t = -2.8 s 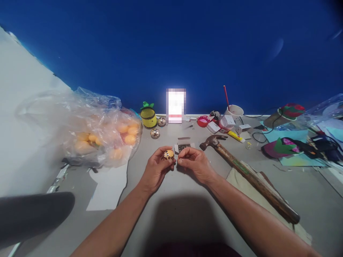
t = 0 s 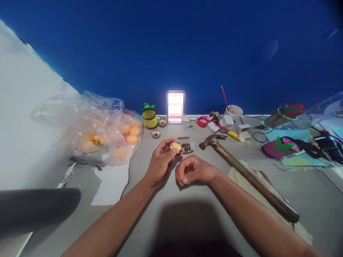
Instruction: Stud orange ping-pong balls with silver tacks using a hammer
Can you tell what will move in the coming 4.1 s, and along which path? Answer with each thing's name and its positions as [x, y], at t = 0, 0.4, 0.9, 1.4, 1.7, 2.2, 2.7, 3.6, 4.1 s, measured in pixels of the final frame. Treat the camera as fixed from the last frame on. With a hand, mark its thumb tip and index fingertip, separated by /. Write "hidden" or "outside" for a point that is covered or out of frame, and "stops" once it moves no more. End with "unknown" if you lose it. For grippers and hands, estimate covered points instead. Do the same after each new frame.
orange ping-pong ball studded with tacks: [176, 148] [188, 139] [171, 157] [172, 159] [171, 159] [172, 161] stops
silver tack: hidden [182, 183] [179, 158] [176, 158] [176, 159] hidden hidden hidden hidden
left hand: [179, 147]/[177, 141] [192, 139]/[190, 132] [177, 161]/[171, 152] [178, 162]/[174, 152] [176, 163]/[175, 152] [177, 164]/[177, 154] stops
right hand: [182, 183]/[181, 181] [183, 184]/[180, 180] [181, 160]/[181, 159] [177, 159]/[178, 159] [176, 161]/[178, 160] [178, 163]/[178, 161] [176, 163]/[177, 162] [176, 161]/[177, 162] [174, 164]/[180, 161]

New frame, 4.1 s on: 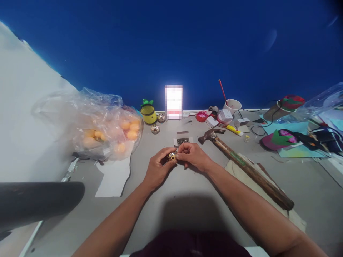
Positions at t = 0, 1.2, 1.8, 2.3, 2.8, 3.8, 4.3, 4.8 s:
orange ping-pong ball studded with tacks: [172, 156] [172, 156] [170, 155] [164, 156] [167, 156] [173, 153] [176, 158] [177, 161]
claw hammer with wooden handle: [243, 164] [243, 164] [243, 164] [243, 164] [243, 164] [246, 161] [235, 168] [236, 168]
left hand: [177, 160]/[176, 150] [178, 160]/[177, 152] [177, 158]/[177, 152] [169, 156]/[171, 154] [170, 154]/[171, 153] [178, 161]/[177, 147] [181, 164]/[180, 152] [182, 166]/[179, 155]
right hand: [173, 157]/[179, 155] [175, 157]/[177, 156] [173, 153]/[177, 155] [192, 131]/[175, 147] [203, 125]/[199, 130] [211, 142]/[214, 134] [197, 152]/[198, 143] [196, 153]/[196, 144]

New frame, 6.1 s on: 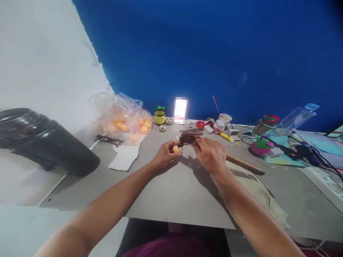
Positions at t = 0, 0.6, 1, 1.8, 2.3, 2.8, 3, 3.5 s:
claw hammer with wooden handle: [224, 156] [224, 158] [222, 156] [220, 158] [219, 156] [234, 158] [238, 158] [237, 166]
left hand: [181, 153]/[181, 147] [181, 154]/[181, 146] [183, 154]/[180, 149] [181, 154]/[176, 153] [181, 153]/[176, 152] [181, 152]/[179, 150] [179, 152]/[181, 150] [183, 153]/[183, 147]
right hand: [193, 143]/[194, 138] [193, 147]/[193, 140] [194, 144]/[196, 138] [191, 146]/[192, 141] [191, 146]/[192, 140] [211, 137]/[214, 128] [219, 138]/[222, 133] [211, 143]/[213, 142]

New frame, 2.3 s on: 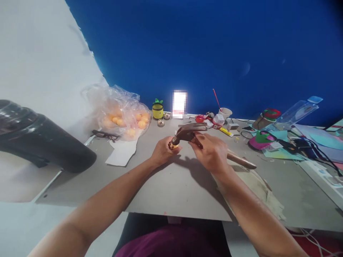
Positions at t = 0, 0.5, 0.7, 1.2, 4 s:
orange ping-pong ball studded with tacks: [173, 146] [174, 145] [174, 146] [176, 145] [182, 150]
claw hammer with wooden handle: [220, 151] [235, 153] [238, 153] [236, 160] [225, 153]
left hand: [180, 148]/[175, 147] [180, 148]/[178, 146] [178, 147]/[180, 145] [182, 148]/[182, 142] [39, 160]/outside
right hand: [190, 141]/[192, 135] [210, 131]/[214, 122] [218, 133]/[222, 127] [210, 138]/[213, 137] [182, 152]/[181, 147]

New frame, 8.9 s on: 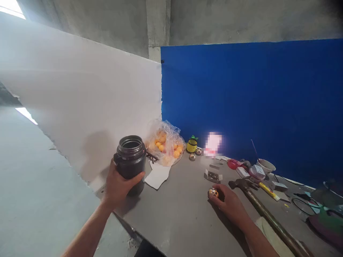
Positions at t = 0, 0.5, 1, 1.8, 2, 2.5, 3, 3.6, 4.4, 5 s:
orange ping-pong ball studded with tacks: [213, 193] [213, 194] [213, 190] [214, 181] [214, 184] [216, 185] [216, 183] [216, 183] stops
black thermos flask: [131, 164] [132, 152] [134, 148] stops
left hand: [142, 170]/[127, 158] [144, 155]/[129, 145] [139, 184]/[141, 179] [218, 185]/[217, 180] [218, 183]/[217, 180] [218, 193]/[219, 180] [219, 185]/[219, 182] [219, 186]/[218, 180] [217, 189]/[217, 175] [218, 189]/[216, 176]
right hand: [212, 195]/[212, 190] [212, 195]/[212, 190] [213, 195]/[212, 191] [218, 183]/[213, 189] [215, 184]/[215, 192] [214, 185]/[214, 190] [215, 189]/[212, 177] [217, 188]/[215, 180] stops

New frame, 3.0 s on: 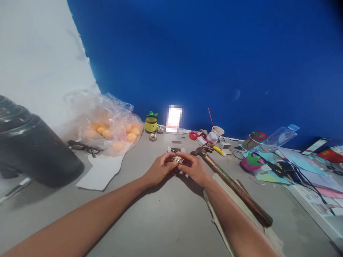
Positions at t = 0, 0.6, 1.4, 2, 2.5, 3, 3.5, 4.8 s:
orange ping-pong ball studded with tacks: [178, 161] [177, 160] [176, 160] [175, 161] [175, 164] [165, 157] [167, 158] [166, 155]
left hand: [180, 162]/[181, 159] [180, 163]/[179, 157] [179, 166]/[178, 152] [179, 166]/[177, 153] [178, 162]/[178, 154] [166, 155]/[169, 154] [168, 157]/[171, 157] [169, 150]/[171, 152]
right hand: [177, 167]/[174, 155] [178, 165]/[176, 158] [177, 166]/[177, 158] [178, 167]/[177, 158] [179, 168]/[174, 159] [187, 156]/[186, 160] [174, 150]/[174, 150] [176, 148]/[175, 147]

